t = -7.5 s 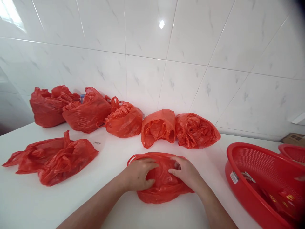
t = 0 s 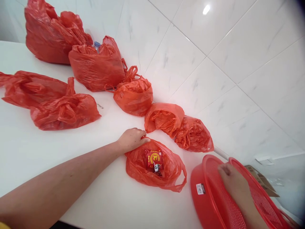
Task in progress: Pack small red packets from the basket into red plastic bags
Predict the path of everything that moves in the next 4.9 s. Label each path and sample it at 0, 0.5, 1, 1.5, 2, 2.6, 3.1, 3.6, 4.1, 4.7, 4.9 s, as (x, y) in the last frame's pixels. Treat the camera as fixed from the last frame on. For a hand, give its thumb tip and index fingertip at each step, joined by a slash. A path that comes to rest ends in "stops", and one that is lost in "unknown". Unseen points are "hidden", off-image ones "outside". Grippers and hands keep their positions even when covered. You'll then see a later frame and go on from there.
red plastic bag: (155, 166) (156, 166) (155, 165) (151, 164) (150, 158) (159, 157) (159, 152) (165, 150) (177, 157) (167, 166) (166, 166)
red packet with yellow emblem: (154, 158) (154, 158) (154, 158) (154, 158) (154, 158) (163, 154) (163, 150) hidden hidden hidden hidden
small dark red packet with cartoon face: (157, 169) (157, 169) (157, 169) (157, 169) (157, 169) (165, 163) hidden hidden hidden hidden hidden
red perforated plastic basket: (224, 196) (227, 202) (238, 205) stops
left hand: (149, 139)/(144, 139) (149, 139)/(144, 140) (149, 141)/(145, 139) (141, 145)/(146, 136) (142, 130)/(140, 134) (147, 134)/(146, 128) (136, 117)/(136, 122) (141, 120)/(140, 119) (175, 127)/(174, 115) (162, 156)/(165, 160) (163, 159)/(166, 162)
right hand: (215, 167)/(215, 168) (214, 205)/(211, 196) (221, 183)/(221, 175) (175, 165)/(176, 162) (170, 154)/(168, 154) (184, 152)/(181, 151) (179, 162)/(176, 158) (202, 157)/(200, 157) (209, 158)/(208, 158) (176, 159)/(175, 144) (165, 170)/(165, 149)

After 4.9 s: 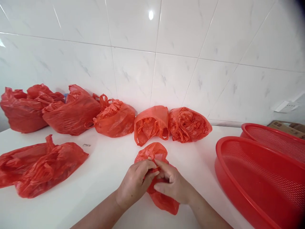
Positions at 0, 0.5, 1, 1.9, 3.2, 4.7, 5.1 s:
red plastic bag: (157, 177) (157, 181) (160, 181) (160, 188) (162, 183) (156, 179) (150, 180)
left hand: (153, 171)/(155, 173) (157, 175)/(161, 179) (158, 176)/(161, 177) (151, 166)/(152, 173) (154, 171)/(155, 173) (154, 171)/(155, 154) (141, 161)/(149, 159)
right hand: (156, 183)/(151, 159) (153, 187)/(147, 168) (163, 160)/(153, 168) (162, 171)/(153, 172) (166, 169)/(161, 166) (164, 161)/(160, 155) (161, 165)/(157, 161)

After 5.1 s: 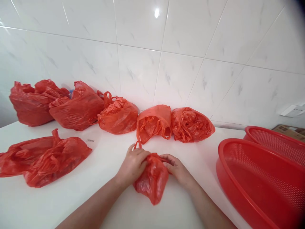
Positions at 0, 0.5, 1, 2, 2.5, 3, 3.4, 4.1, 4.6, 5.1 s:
red plastic bag: (152, 177) (72, 135) stops
red plastic bag: hidden hidden hidden (152, 131) (156, 146) (172, 159) (162, 171) (162, 149) (154, 176) (155, 162)
left hand: (143, 159)/(151, 157) (64, 137)/(57, 144) (72, 136)/(47, 139) (123, 139)/(119, 126) (151, 148)/(149, 130) (146, 140)/(147, 134) (165, 168)/(167, 151) (142, 138)/(140, 139) (143, 140)/(142, 139) (136, 135)/(135, 135)
right hand: (163, 163)/(159, 159) (163, 162)/(160, 160) (162, 162)/(159, 161) (152, 142)/(152, 137) (158, 163)/(157, 161) (182, 163)/(180, 163) (177, 167)/(173, 155) (193, 158)/(192, 156) (163, 195)/(155, 199) (172, 173)/(174, 179)

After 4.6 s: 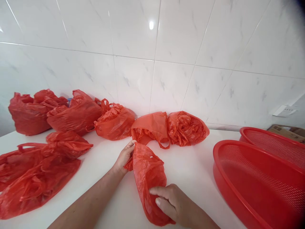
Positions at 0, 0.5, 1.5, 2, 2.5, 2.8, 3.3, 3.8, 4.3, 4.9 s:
red plastic bag: (149, 181) (151, 167) (159, 159) (166, 168) (162, 169) (160, 163) (160, 175) (159, 171) (161, 175) (162, 176)
left hand: (139, 145)/(138, 144) (132, 141)/(131, 141) unknown
right hand: (159, 200)/(151, 205) (168, 178)/(171, 183) (194, 161)/(194, 172) (190, 160)/(201, 151) (161, 179)/(157, 167) (173, 168)/(174, 167) (174, 167)/(176, 178) (173, 169)/(170, 169) (169, 169)/(168, 158) (172, 167)/(174, 156)

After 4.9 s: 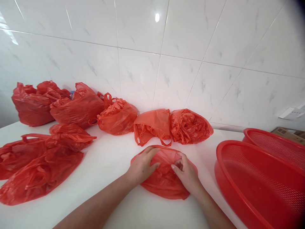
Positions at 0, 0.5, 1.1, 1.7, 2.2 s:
red plastic bag: (163, 172) (162, 172) (160, 171) (157, 168) (157, 167)
left hand: (157, 163)/(161, 150) (152, 162)/(152, 146) (152, 157)/(155, 150) (158, 174)/(160, 165) (157, 164)/(159, 161)
right hand: (174, 164)/(176, 153) (175, 163)/(172, 160) (187, 155)/(183, 155) (168, 179)/(166, 178) (172, 170)/(167, 165)

